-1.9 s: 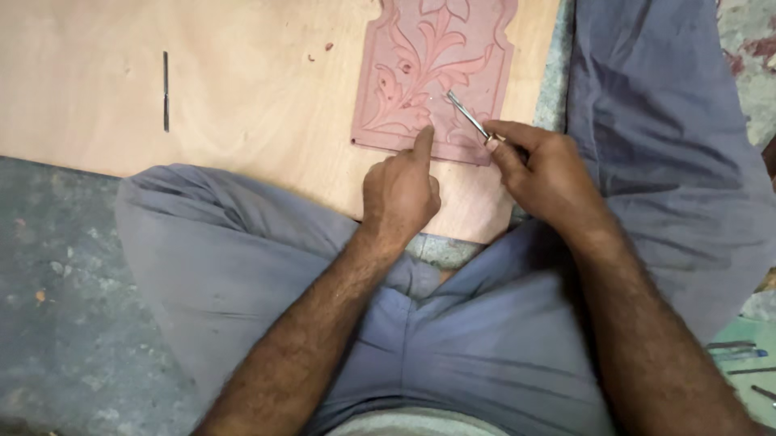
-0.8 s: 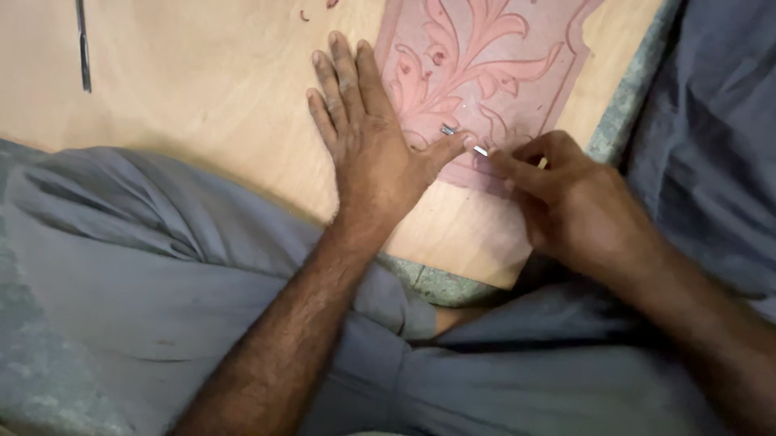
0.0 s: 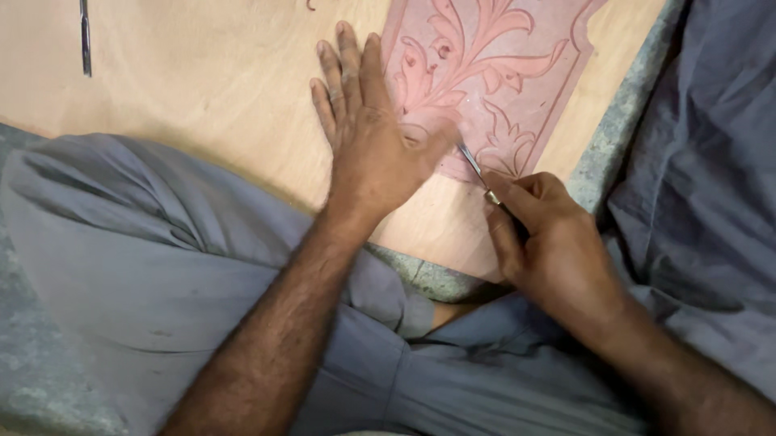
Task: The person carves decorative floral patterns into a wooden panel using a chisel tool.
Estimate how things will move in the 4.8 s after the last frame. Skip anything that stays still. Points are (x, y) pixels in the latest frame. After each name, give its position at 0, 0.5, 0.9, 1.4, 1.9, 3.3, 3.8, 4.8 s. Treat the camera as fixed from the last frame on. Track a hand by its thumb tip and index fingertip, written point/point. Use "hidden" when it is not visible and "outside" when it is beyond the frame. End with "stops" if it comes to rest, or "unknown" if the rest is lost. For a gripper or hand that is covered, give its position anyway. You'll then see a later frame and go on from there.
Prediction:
chisel with dark handle and brass ferrule: (492, 196) (484, 177) (493, 150) (503, 166) (488, 161) (488, 135) (514, 131) (490, 97)
left hand: (451, 135)/(364, 43) (466, 145)/(361, 40) (453, 130)/(359, 45) (401, 114)/(371, 46) (456, 140)/(353, 48) (450, 134)/(357, 56) (377, 113)/(364, 73) (444, 139)/(365, 56)
right hand: (493, 213)/(487, 179) (490, 202)/(481, 170) (515, 178)/(480, 146) (512, 191)/(491, 153) (505, 195)/(482, 157) (516, 166)/(480, 136) (537, 157)/(511, 119) (507, 145)/(480, 112)

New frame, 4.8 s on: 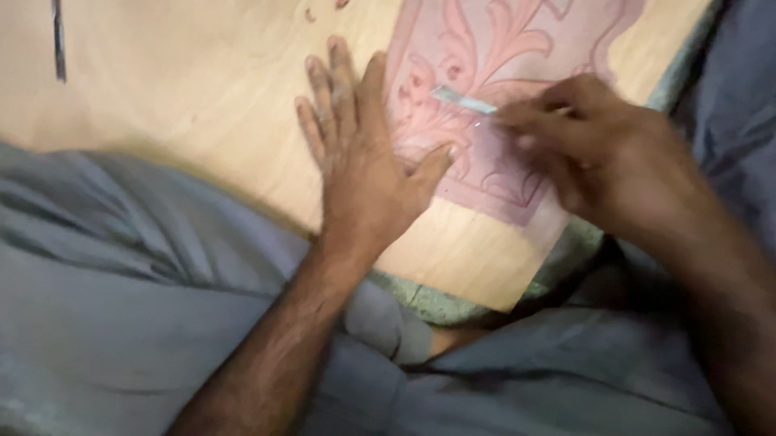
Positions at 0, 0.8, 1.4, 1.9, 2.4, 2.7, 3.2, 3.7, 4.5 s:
chisel with dark handle and brass ferrule: (507, 116) (494, 209) (500, 167) (508, 170) (478, 122) (514, 166) (501, 158) (508, 119) (505, 171)
left hand: (450, 155)/(371, 57) (473, 168)/(371, 53) (462, 150)/(373, 57) (472, 150)/(368, 54) (444, 150)/(366, 64) (403, 135)/(380, 71) (470, 147)/(364, 63) (412, 151)/(362, 72) (470, 153)/(369, 63)
right hand: (521, 169)/(494, 132) (499, 237)/(495, 196) (529, 197)/(503, 162) (526, 197)/(507, 167) (526, 160)/(474, 135) (533, 194)/(510, 160) (538, 186)/(506, 152) (520, 154)/(503, 126) (523, 205)/(503, 169)

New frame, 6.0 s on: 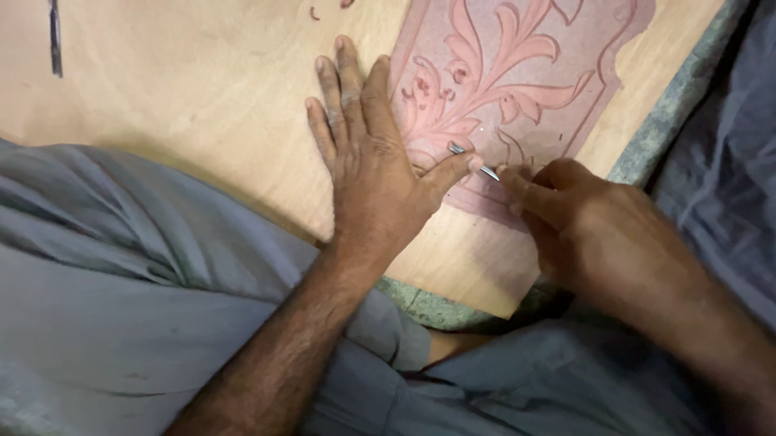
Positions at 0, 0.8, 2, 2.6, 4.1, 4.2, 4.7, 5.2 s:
chisel with dark handle and brass ferrule: (509, 185) (483, 138) (508, 163) (487, 148) (480, 151) (487, 148) (480, 136) (512, 153)
left hand: (476, 162)/(374, 58) (448, 159)/(369, 65) (473, 154)/(371, 63) (456, 147)/(376, 59) (455, 150)/(376, 68) (464, 152)/(376, 70) (453, 159)/(378, 68) (457, 150)/(383, 71)
right hand: (526, 221)/(504, 180) (527, 168)/(481, 141) (534, 204)/(497, 166) (531, 174)/(480, 147) (522, 177)/(477, 154) (525, 179)/(477, 150) (518, 172)/(474, 143) (540, 180)/(506, 144)

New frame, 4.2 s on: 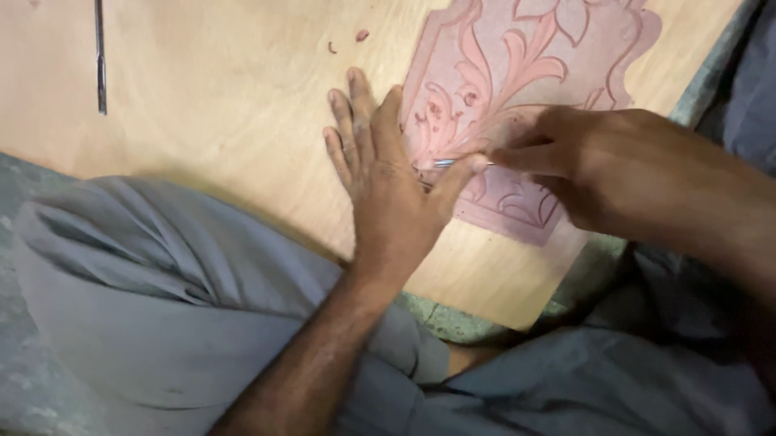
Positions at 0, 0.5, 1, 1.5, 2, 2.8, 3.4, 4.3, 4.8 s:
chisel with dark handle and brass ferrule: (504, 161) (497, 150) (531, 165) (521, 159) (515, 157) (514, 158) (511, 123) (616, 120) (621, 160)
left hand: (482, 166)/(391, 91) (471, 173)/(393, 89) (475, 165)/(398, 91) (475, 162)/(399, 89) (474, 159)/(399, 86) (482, 160)/(396, 85) (473, 171)/(397, 86) (438, 179)/(450, 148) (433, 174)/(441, 153)
right hand: (545, 191)/(494, 164) (538, 185)/(491, 157) (560, 191)/(524, 156) (545, 183)/(511, 157) (548, 186)/(505, 157) (540, 183)/(501, 150) (532, 157)/(492, 129) (616, 139)/(609, 100) (623, 182)/(618, 143)

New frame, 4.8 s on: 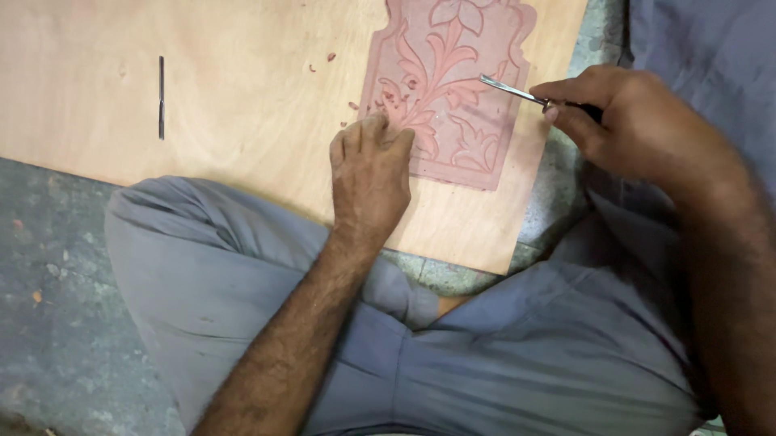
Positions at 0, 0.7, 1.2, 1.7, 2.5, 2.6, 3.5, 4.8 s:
chisel with dark handle and brass ferrule: (547, 104) (483, 137) (477, 136) (476, 138) (455, 133) (462, 111) (595, 73) (578, 177)
left hand: (405, 154)/(406, 135) (451, 138)/(355, 71) (449, 130)/(360, 78) (445, 130)/(368, 77) (430, 138)/(367, 81) (427, 143)/(359, 75) (426, 127)/(403, 111) (437, 144)/(394, 110)
right hand: (555, 122)/(540, 91) (506, 156)/(479, 136) (501, 154)/(474, 132) (509, 161)/(476, 141) (482, 155)/(444, 132) (486, 145)/(454, 123) (594, 93)/(587, 57) (571, 192)/(576, 162)

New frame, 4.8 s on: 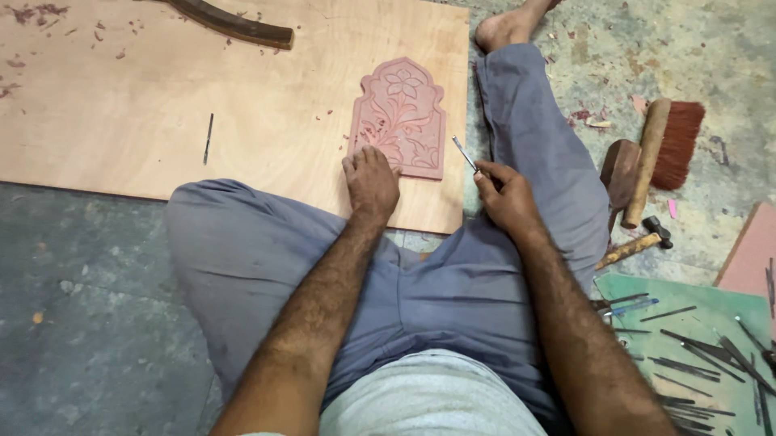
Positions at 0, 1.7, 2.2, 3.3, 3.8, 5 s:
chisel with dark handle and brass ferrule: (478, 171) (346, 119) (335, 132) (334, 133) hidden (338, 106)
left hand: (400, 170)/(373, 151) (366, 136)/(359, 130) (355, 130)/(343, 137) (353, 132)/(344, 131) (352, 134)/(338, 125) (356, 115)/(345, 110)
right hand: (476, 177)/(476, 166) (316, 106)/(298, 90) (291, 136)/(286, 132) (257, 143)/(273, 134) (259, 144)/(275, 135) (260, 135)/(279, 131)

